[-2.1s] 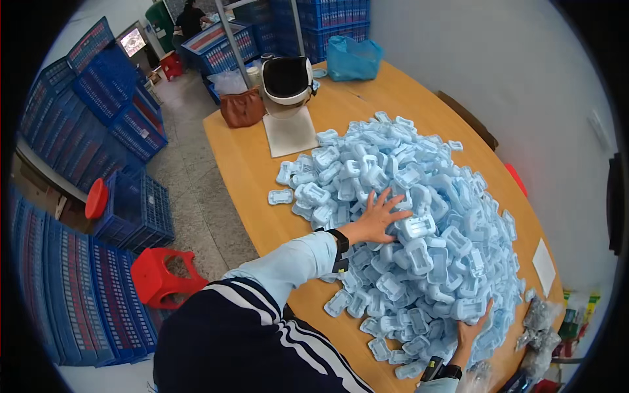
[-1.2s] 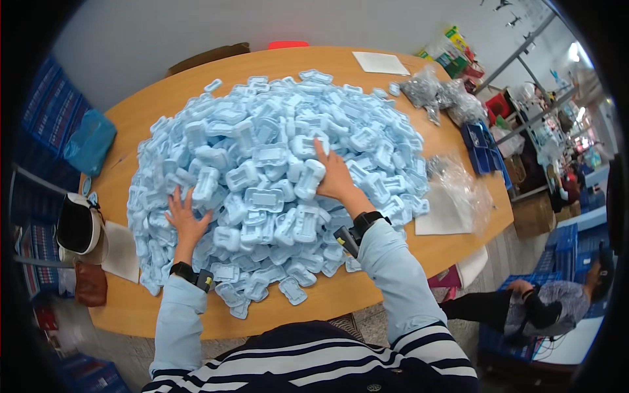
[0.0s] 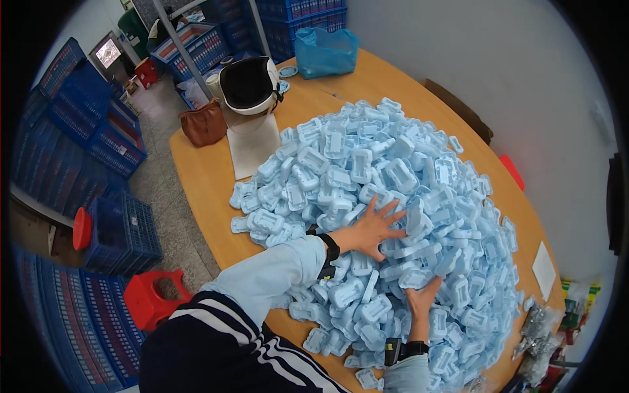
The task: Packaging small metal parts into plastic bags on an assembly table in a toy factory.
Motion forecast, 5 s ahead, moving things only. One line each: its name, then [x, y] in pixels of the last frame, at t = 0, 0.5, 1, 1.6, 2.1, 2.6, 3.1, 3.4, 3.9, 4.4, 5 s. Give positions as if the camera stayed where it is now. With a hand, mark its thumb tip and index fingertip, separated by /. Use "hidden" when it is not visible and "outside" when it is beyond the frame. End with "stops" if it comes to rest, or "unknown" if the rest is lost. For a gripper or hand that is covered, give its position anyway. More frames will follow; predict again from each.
pile of light blue plastic shells: [393, 231] [390, 235] [421, 265] [420, 266] [427, 266] stops
large clear bag with a few metal parts: outside outside outside outside outside outside outside [530, 383] stops
small clear plastic bag: hidden hidden [484, 381] [484, 381] [484, 381] [484, 381] [484, 381] [484, 381] [501, 373] [514, 377] [514, 377]
left hand: [382, 257]/[404, 237] [373, 240]/[395, 215] [400, 258]/[427, 236] [384, 202]/[408, 189] [377, 259]/[389, 247] [364, 331]/[371, 322] outside/[406, 388] outside outside [437, 392]/[452, 388] [432, 385]/[441, 382]
right hand: [404, 281]/[439, 267] [394, 279]/[424, 259] [426, 366]/[453, 367] outside outside outside outside [490, 380]/[505, 381] [506, 369]/[504, 365] outside outside

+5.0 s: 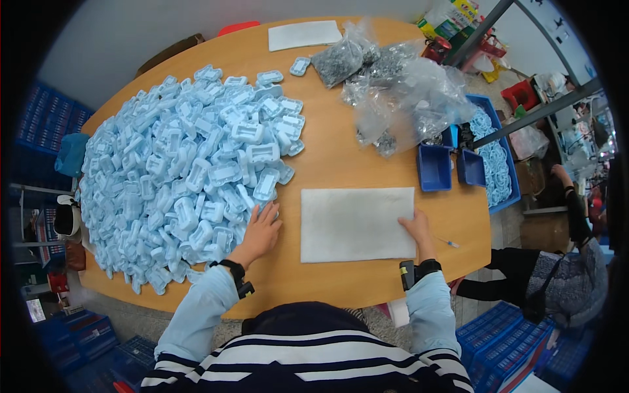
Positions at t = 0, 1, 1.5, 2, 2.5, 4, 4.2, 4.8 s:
small clear plastic bag: [371, 123] [371, 123] [383, 125] [361, 147] stops
full bag of dark grey metal parts: [339, 60] [339, 60] [339, 60] [339, 60] [340, 65] [314, 246] [310, 263] [309, 267]
left hand: [273, 233]/[279, 222] [301, 259]/[305, 242] [251, 295]/[246, 281] [248, 279]/[245, 267] [249, 282]/[245, 271] [287, 246]/[283, 247] [314, 236]/[305, 245] [296, 256]/[297, 262]
right hand: [402, 219]/[408, 207] [391, 152]/[393, 156] [390, 130]/[396, 126] [352, 72]/[367, 58] [350, 59]/[356, 60] [321, 241]/[325, 239] [315, 261]/[318, 258] [320, 254]/[321, 239]

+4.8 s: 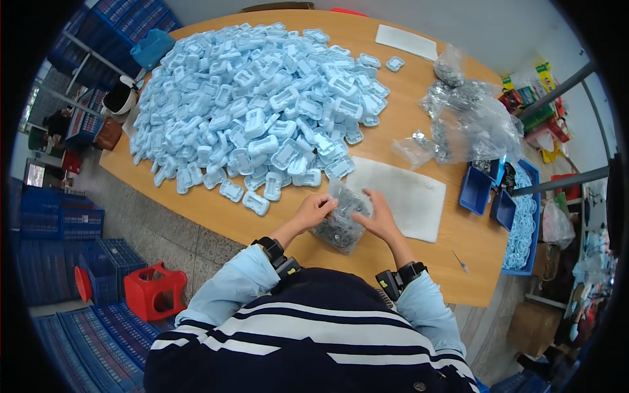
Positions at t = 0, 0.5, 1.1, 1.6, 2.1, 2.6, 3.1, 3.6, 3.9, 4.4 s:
white work mat: [395, 198] [395, 198] [395, 198] [395, 198] [395, 198] [395, 198] [395, 198] [395, 198] [395, 198] [383, 216]
small clear plastic bag: [415, 149] [415, 149] [415, 149] [415, 149] [415, 149] [415, 149] [400, 174] [404, 204] [398, 210] [391, 222]
full bag of dark grey metal parts: [341, 220] [337, 218] [333, 219] [389, 135] [408, 120] [408, 104] [431, 118] stops
small heap of shiny metal pieces: [420, 139] [420, 139] [420, 139] [420, 139] [420, 139] [420, 139] [413, 152] [417, 192] [407, 201] [400, 215]
left hand: [336, 203]/[334, 210] [334, 188]/[331, 179] [341, 191]/[342, 184] [387, 102]/[391, 107] [407, 88]/[412, 93] [410, 72]/[416, 77] [436, 97]/[437, 96] [363, 217]/[365, 190] [356, 225]/[357, 187] [352, 246]/[355, 211]
right hand: [359, 210]/[364, 198] [363, 207]/[366, 201] [357, 220]/[360, 218] [389, 160]/[392, 153] [440, 101]/[441, 99] [437, 100]/[437, 97] [418, 159]/[422, 154] [424, 196]/[429, 195] [418, 208]/[427, 203] [416, 223]/[419, 223]

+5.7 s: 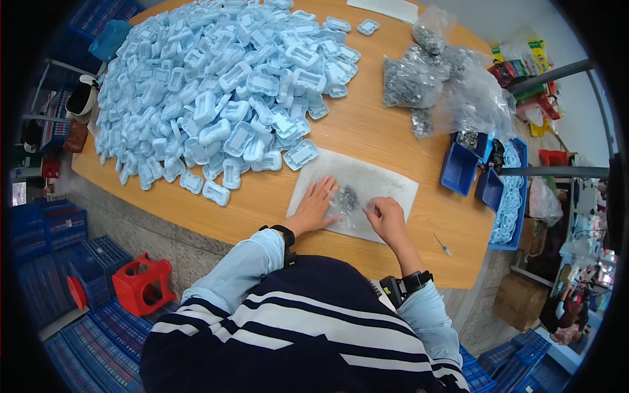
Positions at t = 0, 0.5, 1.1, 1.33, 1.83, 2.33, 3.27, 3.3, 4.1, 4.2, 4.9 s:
small clear plastic bag: [349, 204] [348, 208] [363, 205] [387, 204] [416, 168] [418, 195] hidden hidden hidden hidden [435, 206]
full bag of dark grey metal parts: [410, 84] [410, 84] [410, 84] [410, 84] [410, 84] [410, 84] [410, 84] [409, 83] [392, 88] stops
small heap of shiny metal pieces: [346, 198] [340, 207] [350, 203] [349, 211] [353, 206] stops
left hand: [339, 218]/[337, 187] [345, 219]/[344, 184] [348, 226]/[353, 193] [350, 222]/[357, 197] [347, 222]/[354, 193] [345, 227]/[353, 197] [346, 225]/[354, 199] stops
right hand: [368, 212]/[371, 209] [366, 217]/[367, 211] [383, 213]/[384, 209] [418, 205]/[420, 203] [426, 187]/[428, 185] [429, 218]/[437, 217] [428, 90]/[436, 88] [431, 85]/[440, 83] [418, 78]/[422, 82] [419, 78]/[420, 81] [431, 43]/[432, 47]

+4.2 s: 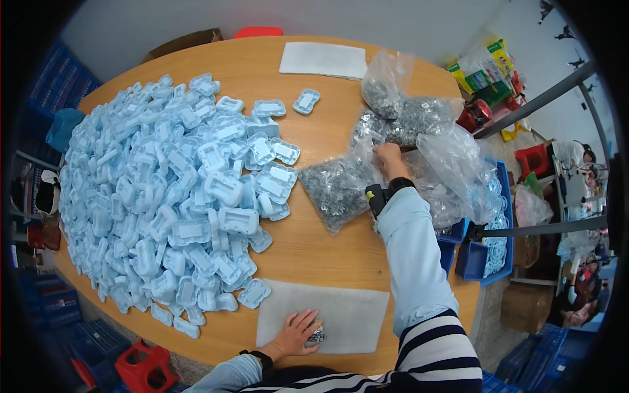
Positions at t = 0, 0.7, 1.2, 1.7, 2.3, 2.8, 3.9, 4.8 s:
small bag of shiny metal parts: [369, 130] [370, 121] [383, 147] [378, 147] [382, 148] [385, 156] [351, 392] [427, 278]
right hand: [373, 146]/[375, 148] [381, 106]/[383, 110] [391, 162]/[398, 168] [395, 164]/[399, 163] [401, 154]/[403, 154] [405, 151]/[405, 150] [417, 336]/[423, 327] [431, 290]/[432, 282]

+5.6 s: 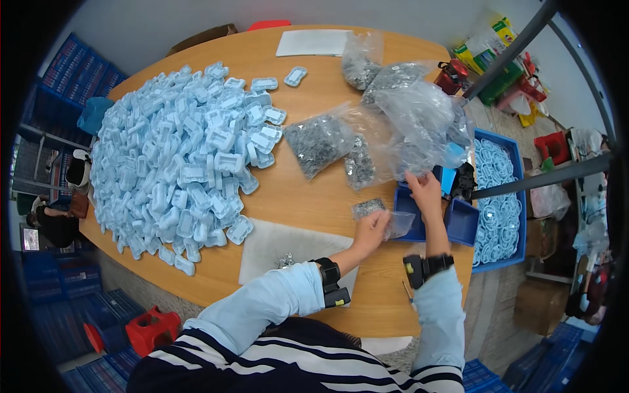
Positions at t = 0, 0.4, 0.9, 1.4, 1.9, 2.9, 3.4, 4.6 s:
large clear bag with a few metal parts: [413, 133] [410, 119] [313, 208] [315, 266] [328, 270] [319, 292] [321, 311] [367, 306]
small bag of shiny metal parts: [381, 217] [372, 227] [372, 229] [372, 232] stops
left hand: [385, 214]/[389, 222] [377, 257]/[375, 244] [315, 244]/[287, 190] [313, 310]/[325, 288] [315, 308]/[328, 303] [332, 325]/[342, 318] [352, 345]/[361, 339] [305, 267]/[304, 261]
right hand: [408, 173]/[413, 178] [389, 139]/[383, 146] [394, 227]/[360, 220] [370, 238]/[355, 240] [358, 285]/[359, 270] [380, 299]/[380, 302] [368, 309]/[371, 310] [424, 321]/[421, 318]

